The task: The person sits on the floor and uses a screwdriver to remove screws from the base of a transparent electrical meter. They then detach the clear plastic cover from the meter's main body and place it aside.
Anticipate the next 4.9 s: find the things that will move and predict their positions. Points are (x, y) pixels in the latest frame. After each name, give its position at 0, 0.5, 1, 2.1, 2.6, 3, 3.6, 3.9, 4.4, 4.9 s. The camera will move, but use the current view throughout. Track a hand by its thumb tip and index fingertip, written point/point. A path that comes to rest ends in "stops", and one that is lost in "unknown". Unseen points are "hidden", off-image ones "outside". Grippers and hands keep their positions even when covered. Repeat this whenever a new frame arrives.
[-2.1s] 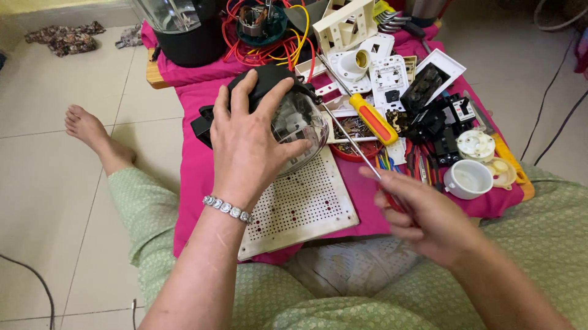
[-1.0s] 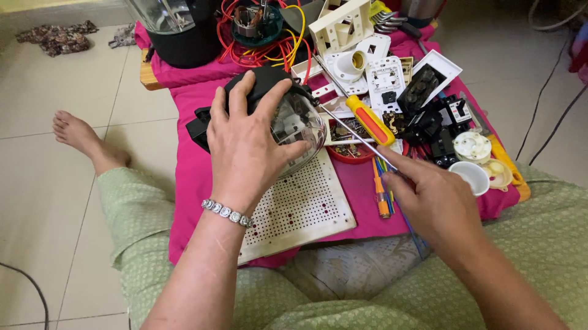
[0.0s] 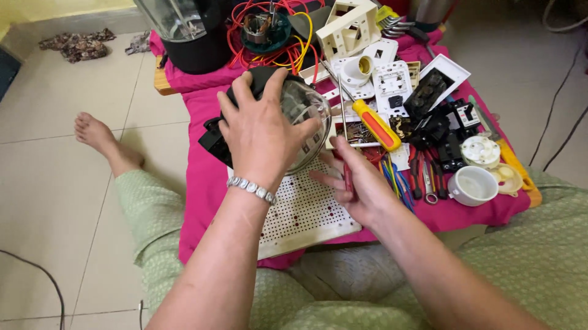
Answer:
black electrical meter with clear dome cover: (276, 119) (277, 112) (269, 106) (273, 125) (273, 122) (272, 123) (279, 122) stops
long red-handled screwdriver: (345, 138) (328, 149) (314, 142) (335, 119) (331, 123) (337, 117) (325, 211) (322, 212) (321, 218) (320, 217)
left hand: (316, 124)/(283, 71) (321, 110)/(286, 60) (291, 74)/(244, 58) (208, 117)/(211, 101) (247, 143)/(230, 116) (242, 139)/(228, 116) (244, 137)/(229, 114) (246, 136)/(230, 115) (242, 141)/(232, 117) (244, 140)/(232, 115)
right hand: (341, 142)/(329, 144) (321, 130)/(307, 141) (305, 128)/(297, 131) (317, 118)/(331, 117) (320, 112)/(332, 122) (327, 121)/(338, 114) (337, 231)/(323, 206) (334, 231)/(320, 207) (337, 222)/(316, 212) (340, 215)/(310, 208)

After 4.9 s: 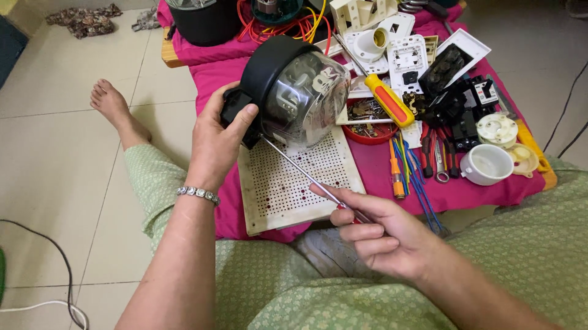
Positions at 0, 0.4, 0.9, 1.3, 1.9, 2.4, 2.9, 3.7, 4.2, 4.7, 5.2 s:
long red-handled screwdriver: (329, 193) (333, 192) (330, 191) (328, 192) (328, 193) (327, 192) (325, 192) (327, 195) (321, 203) (326, 202) (328, 198)
left hand: (252, 112)/(240, 86) (251, 113)/(240, 87) (250, 113)/(240, 87) (251, 114)/(241, 88) (251, 112)/(242, 87) (251, 111)/(243, 85) (252, 115)/(244, 87) (261, 124)/(241, 89) stops
right hand: (349, 191)/(318, 184) (345, 200)/(323, 186) (345, 199)/(323, 186) (342, 199)/(323, 190) (345, 198)/(322, 186) (343, 197)/(317, 183) (333, 210)/(321, 176) (332, 215)/(318, 180) (338, 207)/(311, 189) (340, 205)/(319, 197) (337, 204)/(325, 185)

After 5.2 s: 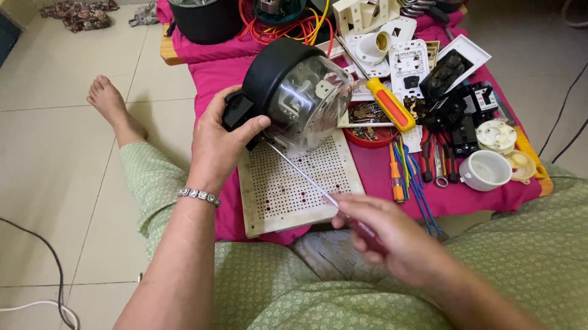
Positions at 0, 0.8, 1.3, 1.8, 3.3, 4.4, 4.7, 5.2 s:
long red-handled screwdriver: (333, 201) (375, 151) (337, 117) (340, 115) (340, 191) (339, 203) stops
left hand: (264, 125)/(243, 90) (267, 122)/(239, 89) (276, 124)/(245, 83) (315, 123)/(259, 41) (304, 126)/(270, 41) stops
right hand: (342, 206)/(330, 187) (365, 175)/(363, 169) (333, 148)/(342, 107) (340, 150)/(338, 117) (352, 205)/(341, 194) (355, 205)/(329, 206) (355, 203)/(329, 206) (348, 203)/(326, 202)

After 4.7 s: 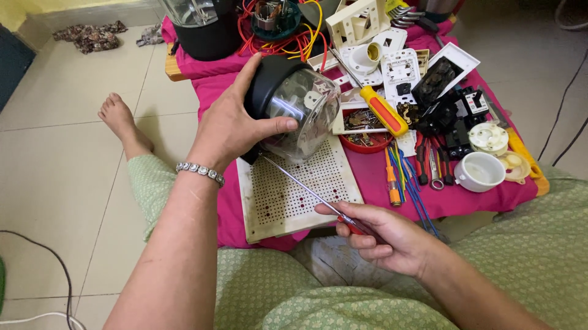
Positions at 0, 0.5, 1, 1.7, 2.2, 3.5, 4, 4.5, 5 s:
long red-handled screwdriver: (330, 206) (329, 207) (328, 207) (322, 212) (329, 208) (332, 204) (332, 206) (322, 217) (329, 207)
right hand: (346, 206)/(322, 210) (340, 206)/(319, 206) (346, 216)/(328, 205) (343, 215)/(318, 205) (336, 222)/(328, 201) (338, 222)/(326, 194) (335, 221)/(319, 195) (336, 225)/(316, 207) (344, 216)/(324, 202)

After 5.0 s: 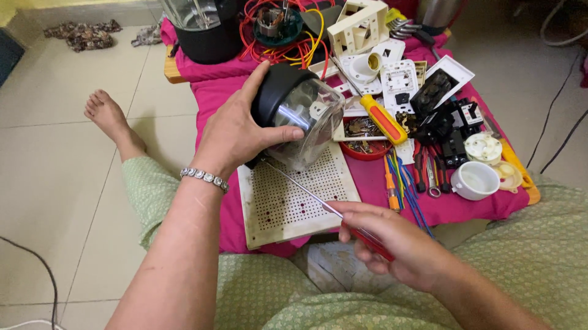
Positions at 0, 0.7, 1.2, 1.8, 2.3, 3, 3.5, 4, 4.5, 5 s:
long red-handled screwdriver: (334, 211) (335, 213) (333, 204) (332, 202) (336, 202) (337, 205) (335, 202) (332, 212) (336, 205) (339, 196)
right hand: (349, 220)/(329, 205) (344, 221)/(330, 204) (341, 223)/(329, 194) (347, 225)/(331, 194) (344, 223)/(331, 199) (348, 222)/(336, 201) (350, 222)/(334, 195) (346, 229)/(328, 206) (347, 225)/(334, 203) (354, 216)/(343, 193)

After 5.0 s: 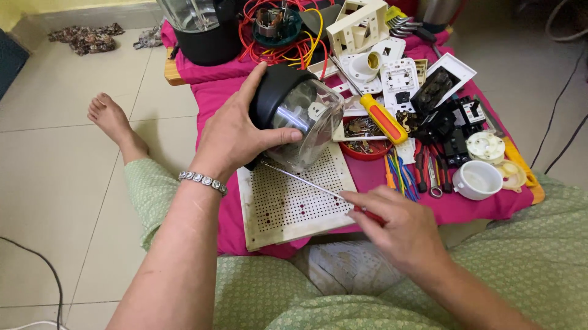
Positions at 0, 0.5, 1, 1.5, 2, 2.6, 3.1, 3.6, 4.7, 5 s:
long red-handled screwdriver: (339, 197) (338, 199) (338, 205) (332, 208) (337, 206) (342, 204) (337, 208) (333, 212) (338, 205) (342, 199)
right hand: (354, 217)/(343, 194) (351, 220)/(341, 197) (346, 226)/(335, 201) (344, 228)/(332, 207) (345, 226)/(336, 206) (350, 220)/(343, 196) (352, 222)/(337, 206) (347, 223)/(329, 218) (348, 215)/(342, 198) (354, 214)/(345, 194)

